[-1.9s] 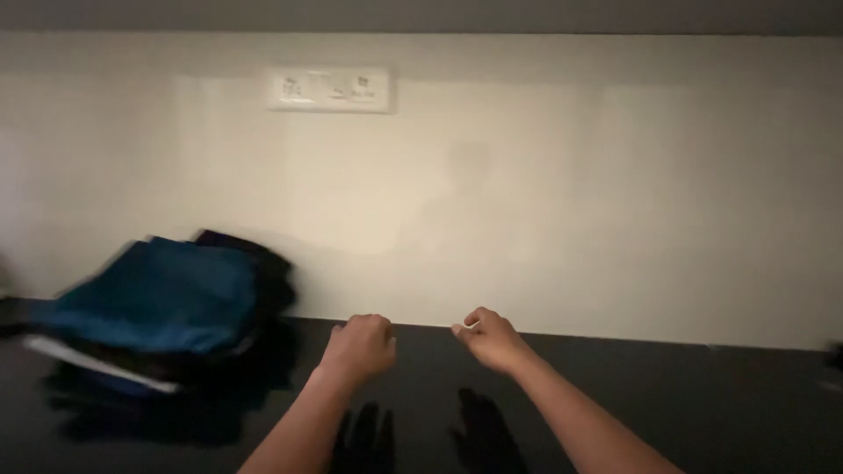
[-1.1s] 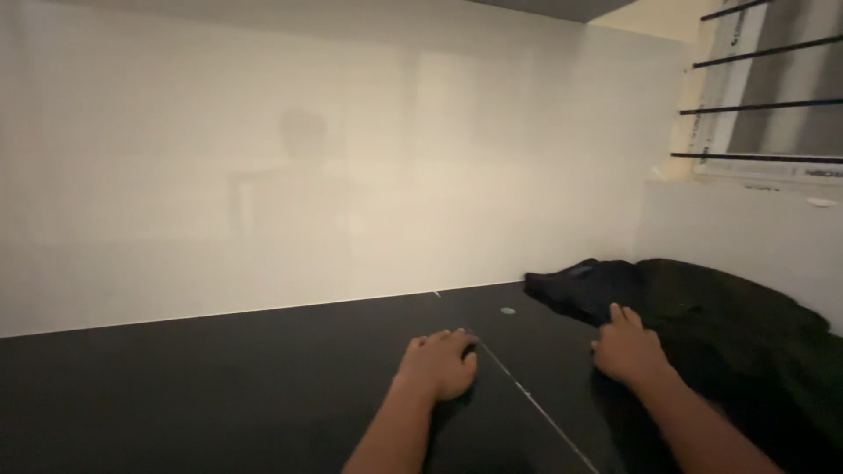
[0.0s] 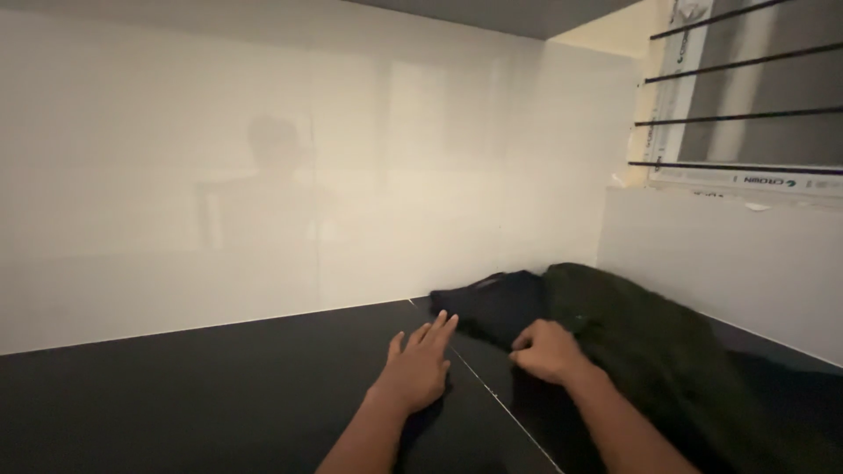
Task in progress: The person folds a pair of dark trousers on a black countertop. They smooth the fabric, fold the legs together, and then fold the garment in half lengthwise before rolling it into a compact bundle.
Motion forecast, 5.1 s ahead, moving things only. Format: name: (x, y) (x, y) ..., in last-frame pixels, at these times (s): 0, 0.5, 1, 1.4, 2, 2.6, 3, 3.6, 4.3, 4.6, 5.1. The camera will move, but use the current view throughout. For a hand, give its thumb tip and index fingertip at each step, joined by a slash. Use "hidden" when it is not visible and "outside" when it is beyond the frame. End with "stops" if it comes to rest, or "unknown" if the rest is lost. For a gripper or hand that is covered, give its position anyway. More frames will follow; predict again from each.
dark navy trousers: (507, 316) (399, 356) (328, 377) (335, 376) (346, 382) (359, 386) (353, 381) (297, 370) (251, 368) (259, 367) (247, 367)
olive green garment: (645, 355) (645, 355) (435, 344) (454, 334) (564, 354) (699, 369) outside hidden hidden hidden hidden
left hand: (446, 366)/(452, 317) (380, 379)/(398, 340) (241, 378)/(246, 362) (233, 387)/(233, 364) (250, 345)/(244, 349) (467, 380)/(424, 353) (443, 362)/(395, 342) (66, 405)/(40, 377) outside outside outside
right hand: (516, 357)/(518, 348) (397, 385)/(391, 376) (390, 368)/(405, 329) (460, 331)/(439, 314) (524, 325)/(551, 316) (753, 323)/(753, 313) (643, 311)/(646, 299) (351, 382)/(382, 344) (341, 355)/(353, 351) (397, 340)/(397, 309) (390, 306)/(382, 296)

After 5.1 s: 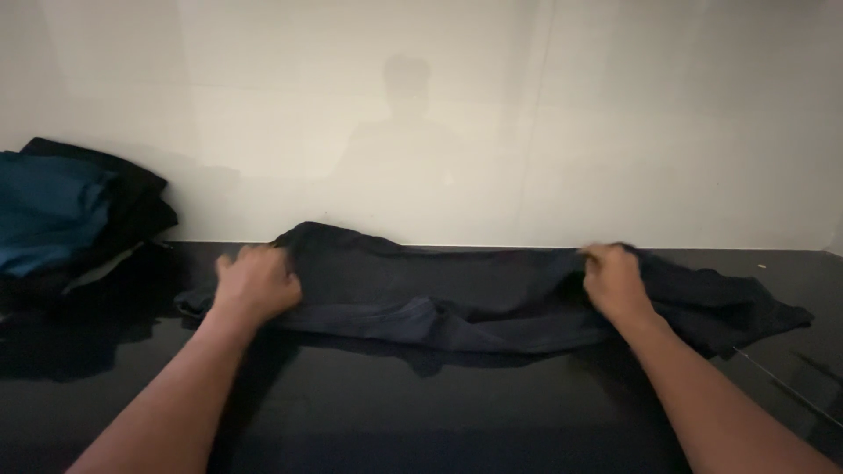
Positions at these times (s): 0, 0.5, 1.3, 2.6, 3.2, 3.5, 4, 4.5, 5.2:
dark navy trousers: (468, 294) (467, 293) (465, 305) (447, 333) (438, 331) (437, 317) (428, 321) (437, 333) (415, 330)
left hand: (289, 280)/(279, 275) (360, 301)/(394, 242) (407, 280)/(416, 235) (349, 306)/(313, 303) (337, 277)/(309, 277) (331, 293)/(321, 277) (296, 293)/(237, 280) (286, 277)/(237, 282) (247, 284)/(213, 279)
right hand: (591, 260)/(581, 250) (558, 257)/(556, 255) (523, 312)/(520, 297) (583, 334)/(601, 328) (495, 309)/(506, 311) (509, 289)/(534, 310) (576, 254)/(598, 259) (620, 331)/(641, 307) (636, 302)/(668, 300)

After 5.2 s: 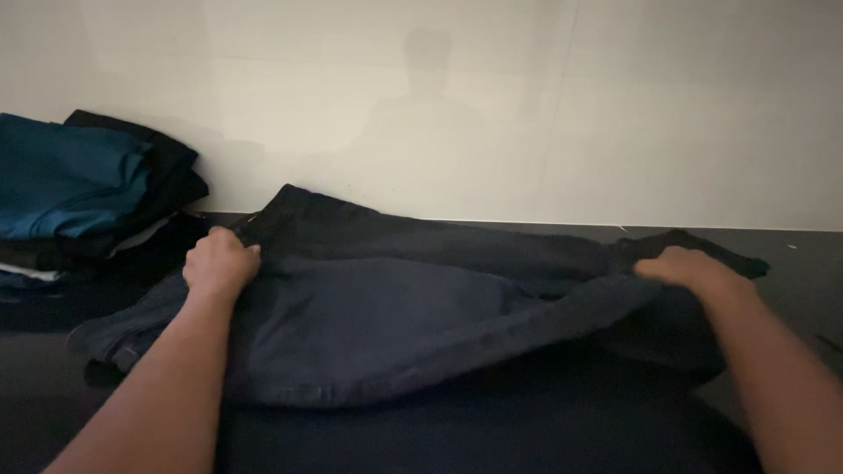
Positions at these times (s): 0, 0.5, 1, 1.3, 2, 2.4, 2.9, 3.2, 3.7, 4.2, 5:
dark navy trousers: (421, 296) (415, 295) (418, 286) (409, 293) (422, 285) (406, 288) (411, 282) (412, 285) (414, 292) (414, 304) (415, 314)
left hand: (258, 249)/(225, 244) (246, 237)/(212, 234) (238, 237)/(204, 225) (345, 235)/(343, 228) (466, 309)/(439, 263) (453, 299)/(423, 269) (510, 352)/(503, 328) (533, 336)/(517, 323) (476, 306)/(467, 270) (483, 295)/(437, 281) (403, 281)/(406, 273)
right hand: (640, 272)/(673, 272) (637, 273)/(660, 249) (717, 229)/(802, 217) (701, 260)/(756, 252) (797, 280)/(800, 279) (804, 313)/outside (809, 309)/(831, 301) (822, 308)/outside (659, 292)/(672, 255) (658, 284)/(690, 316) (640, 300)/(649, 294)

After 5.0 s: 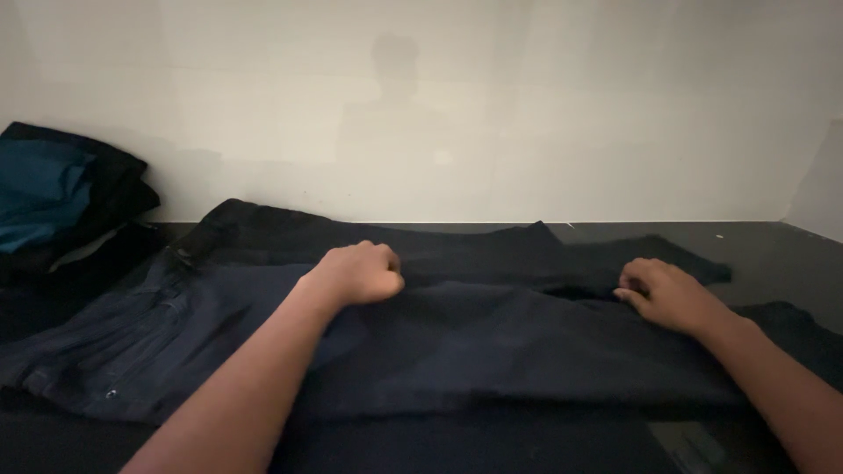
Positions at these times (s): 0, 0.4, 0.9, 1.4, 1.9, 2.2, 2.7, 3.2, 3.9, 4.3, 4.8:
dark navy trousers: (402, 313) (408, 317) (414, 316) (418, 322) (417, 320) (415, 326) (416, 328) (412, 324) (407, 325) (412, 324) (418, 327)
left hand: (389, 280)/(392, 273) (414, 315)/(376, 307) (387, 284)/(392, 249) (364, 261)/(370, 239) (337, 221)/(349, 230) (339, 234)/(345, 243) (342, 282)/(340, 268) (334, 287)/(356, 265) (336, 260)/(342, 276) (356, 257)/(344, 279) (203, 293)/(179, 270)
right hand: (619, 296)/(628, 290) (634, 295)/(633, 279) (656, 290)/(653, 279) (663, 302)/(652, 286) (668, 297)/(655, 276) (685, 301)/(711, 280) (728, 282)/(715, 285) (659, 284)/(684, 266) (630, 283)/(647, 279) (423, 289)/(436, 264) (364, 306)/(381, 268)

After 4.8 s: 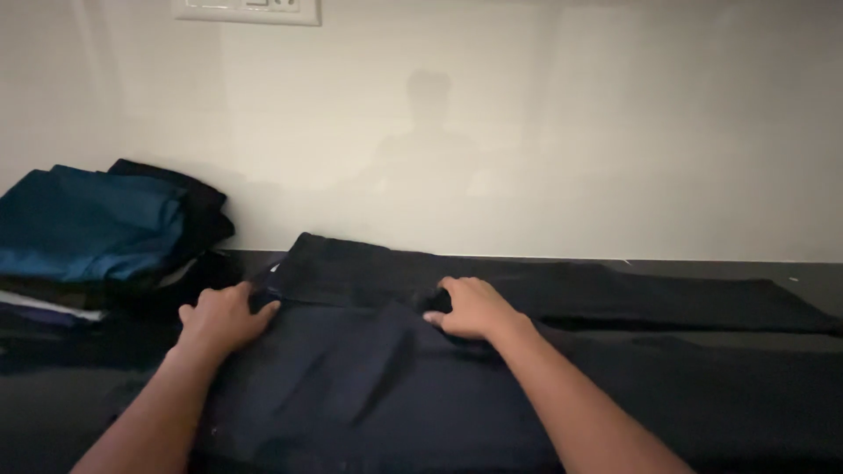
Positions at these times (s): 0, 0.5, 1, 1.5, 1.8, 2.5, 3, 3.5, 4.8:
left hand: (274, 312)/(250, 289) (274, 292)/(254, 297) (266, 294)/(243, 294) (259, 263)/(248, 277) (269, 274)/(254, 293) (263, 282)/(245, 296) (263, 279)/(249, 292) stops
right hand: (432, 327)/(444, 290) (443, 302)/(445, 295) (442, 319)/(444, 301) (493, 311)/(538, 294) (522, 307)/(557, 286) (537, 328)/(559, 331) (547, 321)/(548, 322) (563, 326)/(590, 328) (522, 313)/(514, 326)

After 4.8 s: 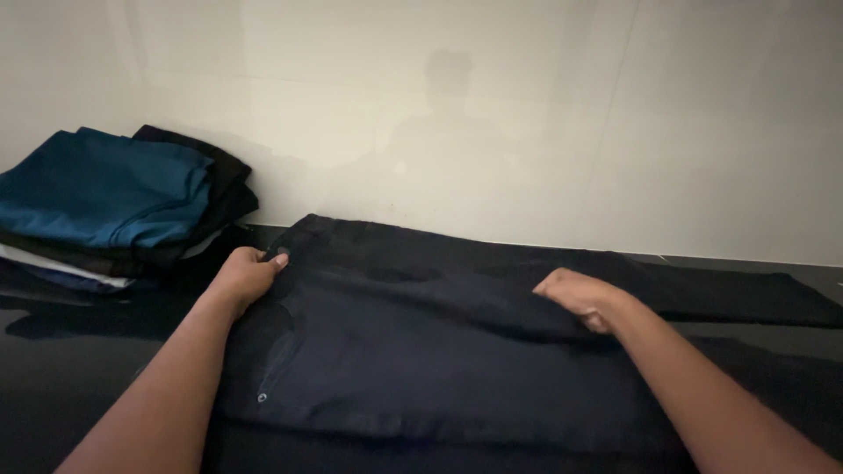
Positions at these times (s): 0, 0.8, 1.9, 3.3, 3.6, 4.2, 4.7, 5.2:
dark navy trousers: (487, 332) (487, 334) (491, 334) (500, 333) (498, 332) (496, 333) (492, 348) (489, 349)
left hand: (288, 257)/(280, 276) (290, 259)/(281, 277) (286, 253)/(275, 268) (296, 253)/(275, 254) (298, 265)/(273, 260) (354, 283)/(341, 253) (379, 304)/(334, 287) (375, 297)/(378, 292)
right hand: (541, 301)/(531, 314) (460, 267)/(454, 284) (484, 284)/(475, 288) (488, 269)/(490, 268) (479, 301)/(480, 300) (436, 321)/(450, 287) (419, 306)/(466, 321) (432, 312)/(422, 305)

